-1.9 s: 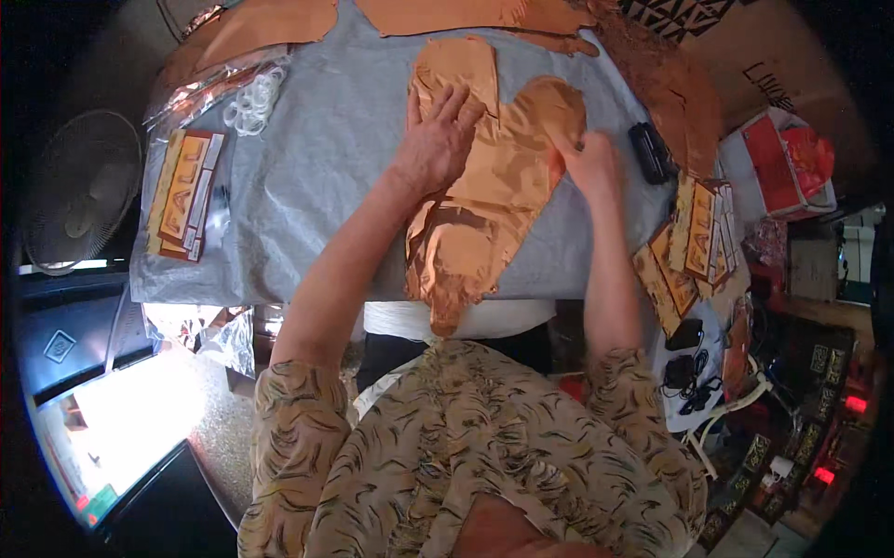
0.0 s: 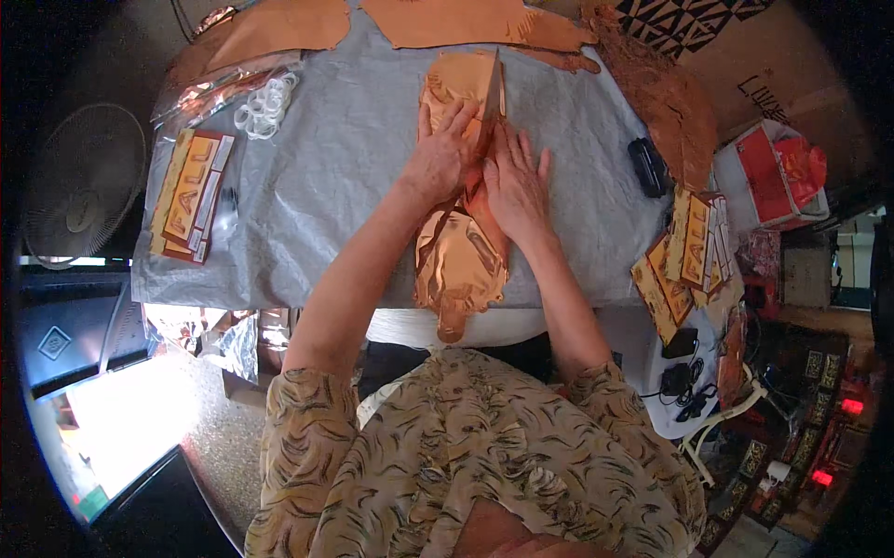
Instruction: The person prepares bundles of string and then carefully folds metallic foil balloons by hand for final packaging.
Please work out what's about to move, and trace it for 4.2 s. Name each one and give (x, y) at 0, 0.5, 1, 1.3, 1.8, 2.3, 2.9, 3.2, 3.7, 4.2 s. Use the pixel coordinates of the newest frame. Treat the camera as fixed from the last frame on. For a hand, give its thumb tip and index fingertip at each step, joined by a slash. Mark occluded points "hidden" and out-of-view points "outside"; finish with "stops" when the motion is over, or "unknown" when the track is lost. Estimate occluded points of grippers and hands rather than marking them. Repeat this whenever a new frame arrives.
left hand: (469, 152)/(480, 126) (476, 142)/(481, 111) (472, 82)/(484, 62) (486, 106)/(490, 102) (514, 117)/(507, 105) (513, 119)/(507, 101) (508, 119)/(506, 82) (508, 122)/(504, 79) (506, 122)/(503, 80) (476, 71)/(473, 46)
right hand: (490, 162)/(503, 126) (487, 162)/(496, 130) (482, 164)/(494, 130) (480, 162)/(493, 129) (480, 163)/(492, 128) (456, 181)/(470, 137) (429, 226)/(424, 180) (427, 269)/(410, 225) (459, 199)/(460, 160) (443, 210)/(446, 161)

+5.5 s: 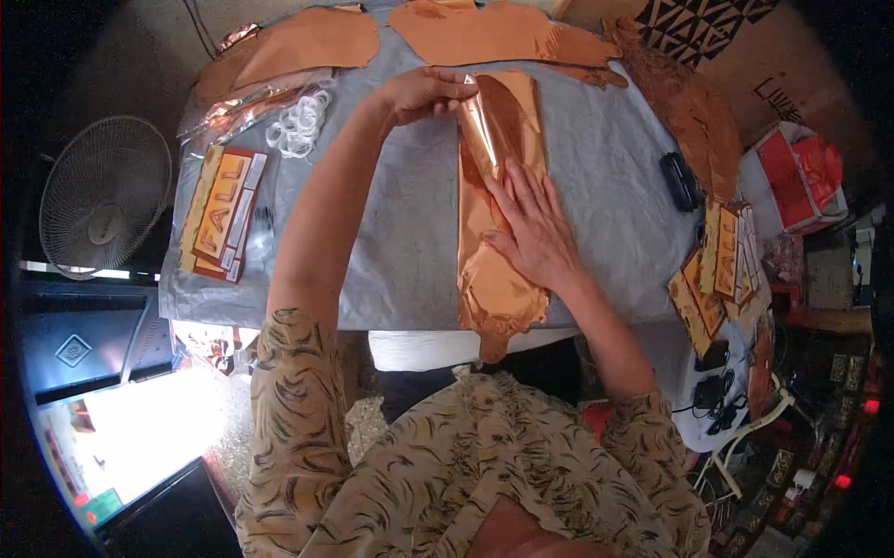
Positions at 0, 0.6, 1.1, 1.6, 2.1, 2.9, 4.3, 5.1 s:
copper foil letter balloon: (500, 202) (499, 204) (497, 207) (500, 208) (495, 208) (499, 211) (502, 207) (504, 131)
left hand: (474, 90)/(476, 98) (493, 76)/(491, 91) (480, 96)/(480, 76) (524, 133)/(535, 102) (536, 146)/(541, 102) unknown

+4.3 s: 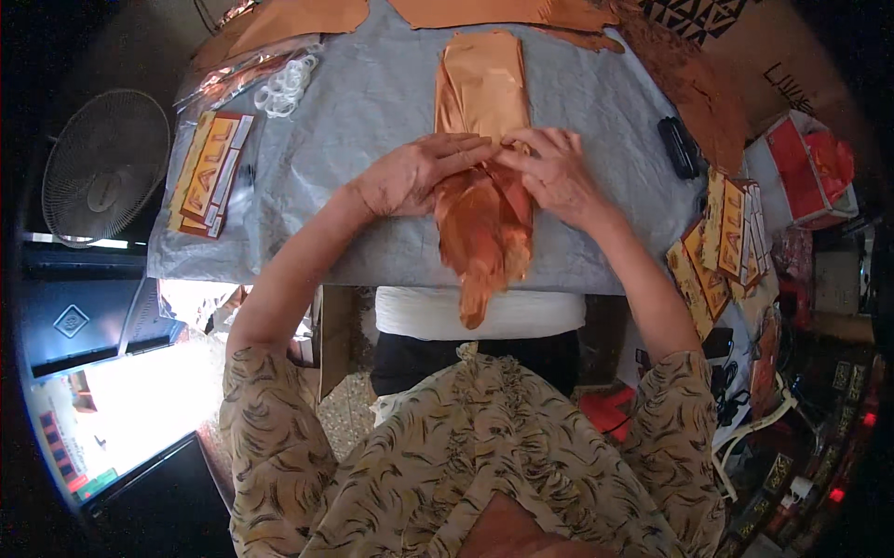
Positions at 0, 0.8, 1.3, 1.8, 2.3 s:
copper foil letter balloon: (483, 160) (486, 83) (485, 89) (481, 93) (473, 94)
left hand: (462, 183)/(495, 145) (468, 91)/(472, 99) (464, 77)/(466, 98) (460, 75)/(463, 101) (454, 72)/(461, 99)
right hand: (531, 173)/(503, 154) (526, 150)/(533, 141) (523, 147)/(539, 149) (521, 150)/(534, 149) (516, 153)/(531, 150)

